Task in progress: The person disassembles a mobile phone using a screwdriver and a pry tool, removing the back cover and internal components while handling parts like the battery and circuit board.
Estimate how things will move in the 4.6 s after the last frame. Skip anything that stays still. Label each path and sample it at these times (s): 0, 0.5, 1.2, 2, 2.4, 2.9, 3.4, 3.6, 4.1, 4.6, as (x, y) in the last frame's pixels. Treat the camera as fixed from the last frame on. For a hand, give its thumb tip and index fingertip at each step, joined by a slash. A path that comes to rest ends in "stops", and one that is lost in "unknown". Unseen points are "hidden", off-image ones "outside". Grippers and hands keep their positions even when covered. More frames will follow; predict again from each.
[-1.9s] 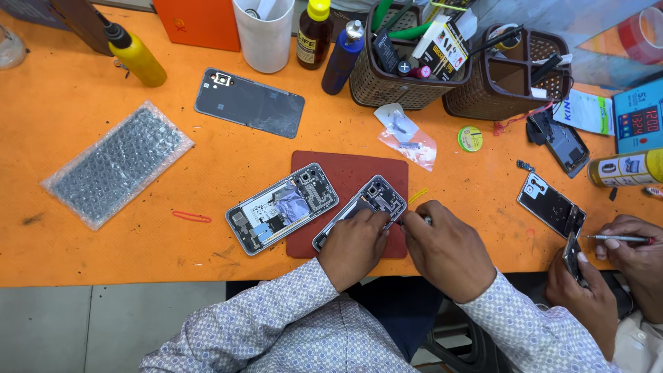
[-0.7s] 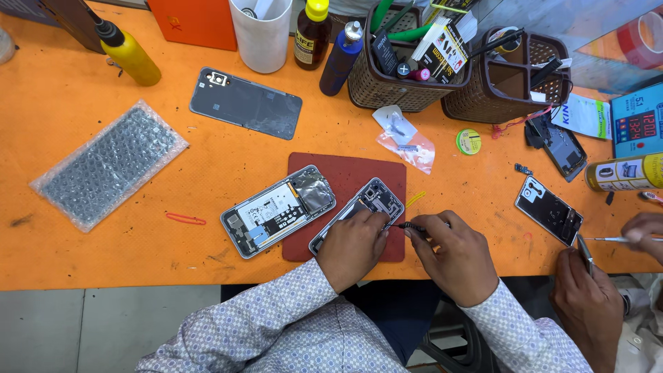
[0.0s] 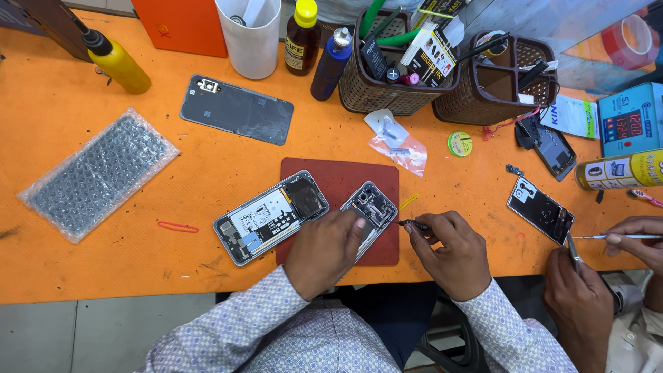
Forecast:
left hand: (362, 223)/(352, 230) (334, 180)/(334, 176) (334, 176)/(336, 165) (378, 248)/(378, 237) (380, 239)/(377, 230) (384, 236)/(379, 221) (386, 234)/(380, 224) (383, 230)/(375, 231) (381, 230)/(369, 232) (383, 231)/(370, 235)
right hand: (411, 230)/(421, 222) (408, 233)/(415, 223) (406, 235)/(408, 223) (408, 232)/(407, 218) (407, 231)/(407, 216) (409, 233)/(408, 216) (415, 237)/(418, 224) (418, 226)/(427, 217) (415, 223)/(423, 213) (414, 223)/(422, 214)

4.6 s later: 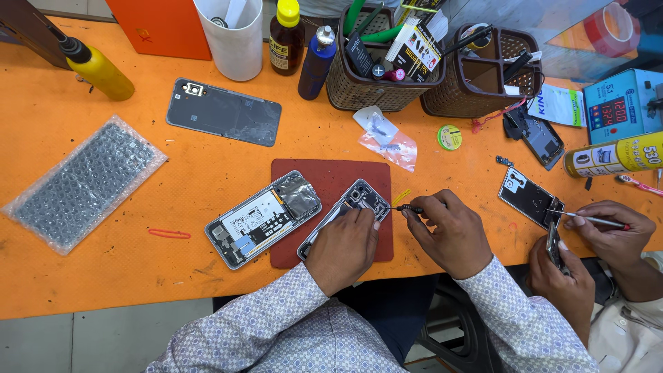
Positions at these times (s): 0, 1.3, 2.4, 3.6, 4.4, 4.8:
left hand: (377, 226)/(365, 230) (372, 229)/(366, 228) (370, 229)/(365, 223) (361, 222)/(363, 211) (373, 219)/(371, 208) (356, 207)/(361, 202)
right hand: (408, 217)/(415, 207) (407, 218)/(411, 206) (397, 218)/(403, 206) (398, 214)/(401, 204) (408, 217)/(410, 207) (405, 213)/(413, 204)

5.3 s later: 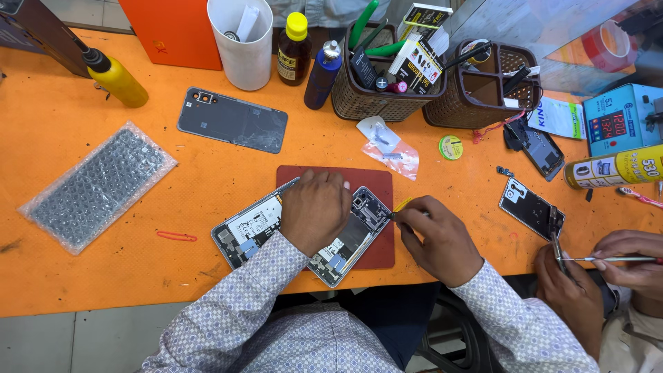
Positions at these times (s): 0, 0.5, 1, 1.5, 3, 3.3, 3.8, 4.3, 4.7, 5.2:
small black screwdriver: (408, 214) (400, 212) (407, 209) (408, 209) (404, 208) (406, 196) (410, 201) (410, 203) (408, 206) (405, 216)
left hand: (347, 187)/(334, 195) (330, 192)/(337, 175) (372, 232)/(366, 220) (370, 228)/(370, 220) (336, 190)/(333, 187) (332, 188)/(326, 171) (356, 235)/(350, 220) (358, 235)/(350, 218) (358, 234)/(351, 222) (357, 216)/(346, 215)
right hand: (397, 226)/(400, 216) (392, 228)/(393, 217) (397, 229)/(393, 215) (401, 227)/(398, 209) (397, 217)/(418, 213) (397, 211)/(398, 198) (397, 216)/(395, 202) (401, 216)/(398, 201) (404, 215)/(403, 207) (395, 224)/(400, 215)

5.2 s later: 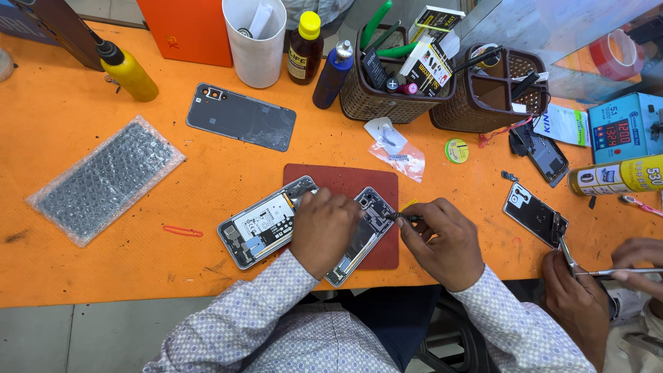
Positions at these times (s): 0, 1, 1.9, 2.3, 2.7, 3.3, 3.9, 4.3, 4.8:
small black screwdriver: (411, 218) (398, 215) (403, 218) (403, 220) (407, 206) (401, 206) (402, 206) (403, 204) (393, 200)
left hand: (363, 215)/(352, 214) (327, 185)/(330, 181) (363, 232)/(352, 222) (367, 228)/(362, 222) (340, 194)/(338, 191) (338, 190)/(337, 187) (338, 190)/(336, 187) (339, 190)/(338, 187) (337, 183)/(334, 181)
right hand: (401, 225)/(406, 216) (387, 230)/(386, 216) (389, 233)/(392, 215) (399, 231)/(401, 221) (396, 210)/(403, 202) (392, 213)/(397, 202) (391, 215)/(397, 204) (393, 216)/(396, 207) (382, 210)/(395, 203)

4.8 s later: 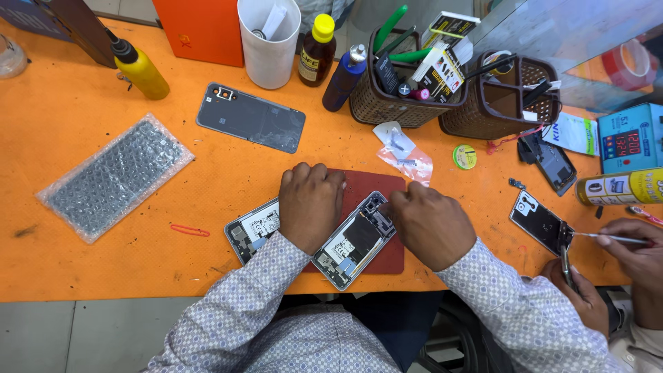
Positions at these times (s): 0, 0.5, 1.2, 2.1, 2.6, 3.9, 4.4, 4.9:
left hand: (342, 185)/(340, 182) (361, 228)/(347, 203) (356, 222)/(346, 203) (359, 200)/(358, 198) (358, 210)/(365, 203) (338, 189)/(345, 195) (346, 185)/(345, 177) (348, 237)/(347, 191)
right hand: (387, 213)/(400, 206) (389, 217)/(396, 204) (394, 213)/(396, 200) (394, 219)/(395, 198) (399, 215)/(404, 205) (394, 210)/(399, 200) (383, 203)/(402, 200) (379, 205)/(390, 197)

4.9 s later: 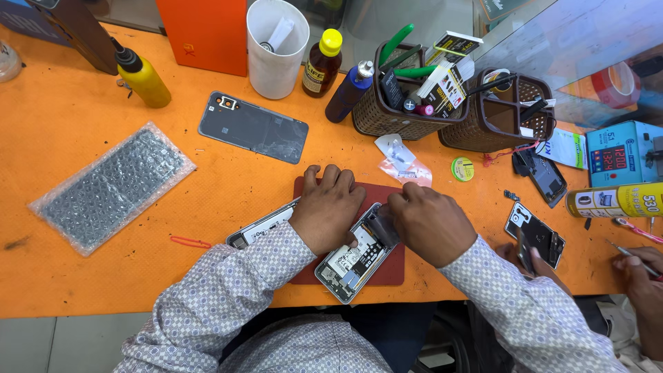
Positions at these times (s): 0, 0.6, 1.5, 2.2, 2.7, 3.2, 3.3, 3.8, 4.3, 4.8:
small black screwdriver: (394, 208) (400, 200) (402, 190) (400, 197) (383, 187) (364, 176) (375, 186) (407, 201) (426, 215) (419, 214)
opened phone with black inner cover: (358, 253) (359, 250) (359, 245) (360, 244) (346, 243) (330, 242) (341, 243) (365, 250) (370, 255) (370, 255)
left hand: (353, 246)/(354, 200) (358, 247)/(373, 216) (356, 235)/(356, 200) (363, 232)/(356, 208) (337, 204)/(347, 185) (329, 205)/(327, 191) (342, 206)/(341, 191) (371, 215)/(373, 202) (378, 209)/(374, 207) (368, 201)/(365, 199)
right hand: (386, 215)/(397, 207) (388, 210)/(409, 202) (392, 205)/(392, 191) (392, 210)/(403, 194) (316, 165)/(317, 144) (350, 192)/(366, 185) (367, 206)/(369, 194) (393, 214)/(403, 200) (416, 218)/(426, 215) (411, 218)/(421, 213)

